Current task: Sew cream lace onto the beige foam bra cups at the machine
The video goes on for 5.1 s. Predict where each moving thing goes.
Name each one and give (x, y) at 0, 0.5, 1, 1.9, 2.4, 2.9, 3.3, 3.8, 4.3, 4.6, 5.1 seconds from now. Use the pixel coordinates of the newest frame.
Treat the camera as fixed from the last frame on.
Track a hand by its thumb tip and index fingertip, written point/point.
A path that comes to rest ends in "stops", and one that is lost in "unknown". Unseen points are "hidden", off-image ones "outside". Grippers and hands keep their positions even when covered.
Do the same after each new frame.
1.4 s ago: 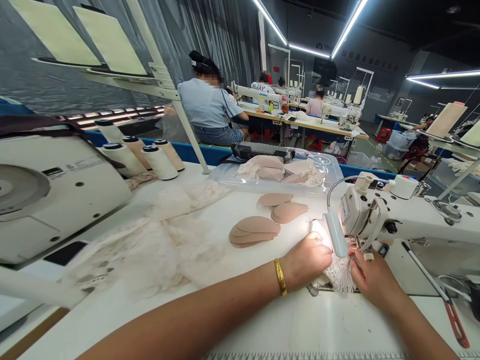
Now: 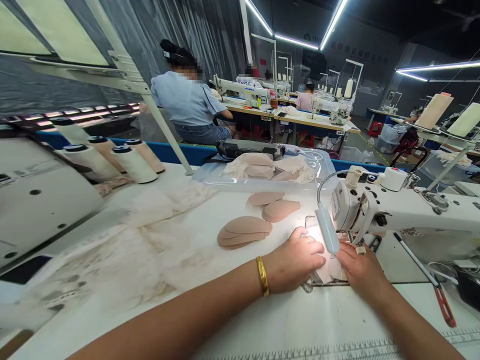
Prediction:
beige foam bra cup with lace attached: (330, 266) (330, 265) (331, 262) (332, 262) (326, 254) (316, 238) (314, 226) stops
cream lace piece: hidden hidden hidden hidden hidden hidden hidden (274, 296) (287, 313) (280, 314) (294, 314)
right hand: (348, 256)/(331, 254) (347, 256)/(329, 248) (350, 256)/(332, 245) (352, 254)/(342, 252) (346, 265)/(332, 266) (343, 259)/(331, 258) (342, 265)/(335, 259) (301, 316)/(297, 273) (316, 279)/(312, 266) (289, 314)/(291, 307) (309, 267)/(308, 287)

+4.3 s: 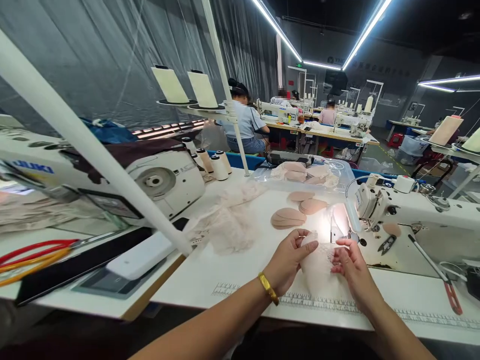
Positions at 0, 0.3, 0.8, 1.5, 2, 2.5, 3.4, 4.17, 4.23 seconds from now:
cream lace piece: (321, 268) (317, 267) (325, 272) (327, 269) (327, 269) (341, 274) (334, 246) (323, 224) (323, 223)
beige foam bra cup: (289, 217) (289, 217) (289, 217) (289, 217) (292, 217) (326, 271) (335, 244) (337, 237) (337, 237)
left hand: (320, 242)/(311, 238) (320, 239)/(311, 243) (318, 239)/(311, 228) (303, 200)/(301, 196) (294, 219)/(295, 221) (325, 251)/(324, 260) (326, 254)/(325, 258) (336, 247)/(332, 250) (336, 247)/(332, 250)
right hand: (340, 250)/(336, 245) (322, 269)/(322, 268) (336, 241)/(333, 258) (338, 238)/(336, 253) (338, 238)/(337, 253) (351, 238)/(335, 247) (344, 249)/(338, 255) (354, 253)/(343, 255) (354, 254)/(343, 256)

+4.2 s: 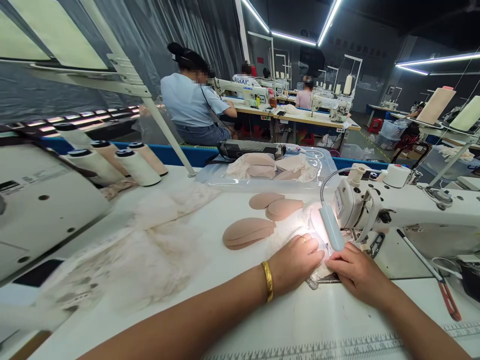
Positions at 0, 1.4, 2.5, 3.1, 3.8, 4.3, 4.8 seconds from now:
cream lace piece: (300, 232) (309, 232) (312, 234) (317, 235) (287, 298) (292, 292) (292, 285)
beige foam bra cup: (318, 250) (321, 245) (321, 245) (319, 238) (295, 308) (304, 311) (309, 303)
left hand: (317, 260)/(312, 265) (326, 252)/(326, 253) (325, 251)/(320, 255) unknown
right hand: (340, 267)/(326, 272) (342, 261)/(329, 260) (342, 263)/(330, 263) (341, 257)/(333, 258) (319, 310)/(323, 281) (323, 311)/(333, 276) (325, 304)/(334, 270)

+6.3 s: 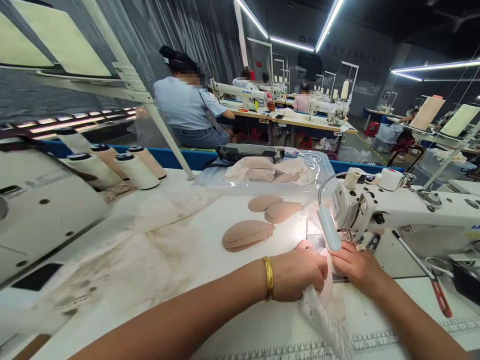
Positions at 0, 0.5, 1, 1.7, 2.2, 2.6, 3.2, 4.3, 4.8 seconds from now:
cream lace piece: (325, 306) (336, 298) (333, 294) (327, 275) (327, 266) (327, 265) (324, 261) (321, 246) (324, 260)
beige foam bra cup: (325, 274) (331, 272) (331, 272) (325, 262) (324, 253) (324, 253) (323, 251) (319, 242) (322, 254)
left hand: (300, 286)/(313, 300) (305, 287)/(321, 292) (305, 283)/(316, 291) (305, 268)/(310, 271) (303, 258)/(313, 260) (303, 259)/(316, 261) (317, 287)/(313, 266) (306, 252)/(318, 259) (308, 261)/(324, 264)
right hand: (341, 257)/(332, 266) (342, 260)/(330, 263) (344, 260)/(331, 262) (347, 262)/(336, 267) (351, 252)/(338, 249) (350, 250)/(342, 254) (342, 257)/(336, 260) (343, 254)/(334, 254) (339, 261)/(329, 261)

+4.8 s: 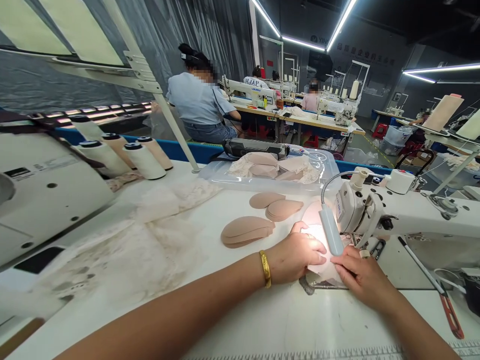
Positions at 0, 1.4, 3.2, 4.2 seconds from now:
right hand: (341, 266)/(330, 265) (341, 273)/(326, 271) (345, 275)/(330, 275) (347, 265)/(334, 262)

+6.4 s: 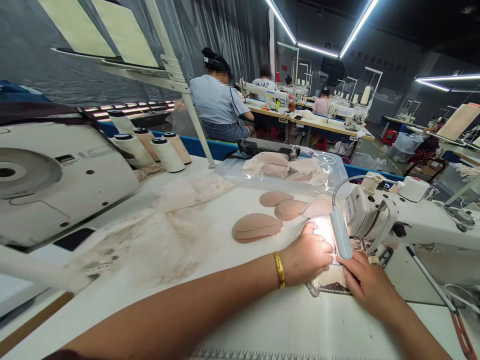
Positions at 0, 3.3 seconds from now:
black thread snips: (385, 257) (377, 278)
left hand: (331, 265)/(329, 265) (264, 243)/(273, 219)
right hand: (349, 270)/(336, 265) (379, 275)/(369, 275)

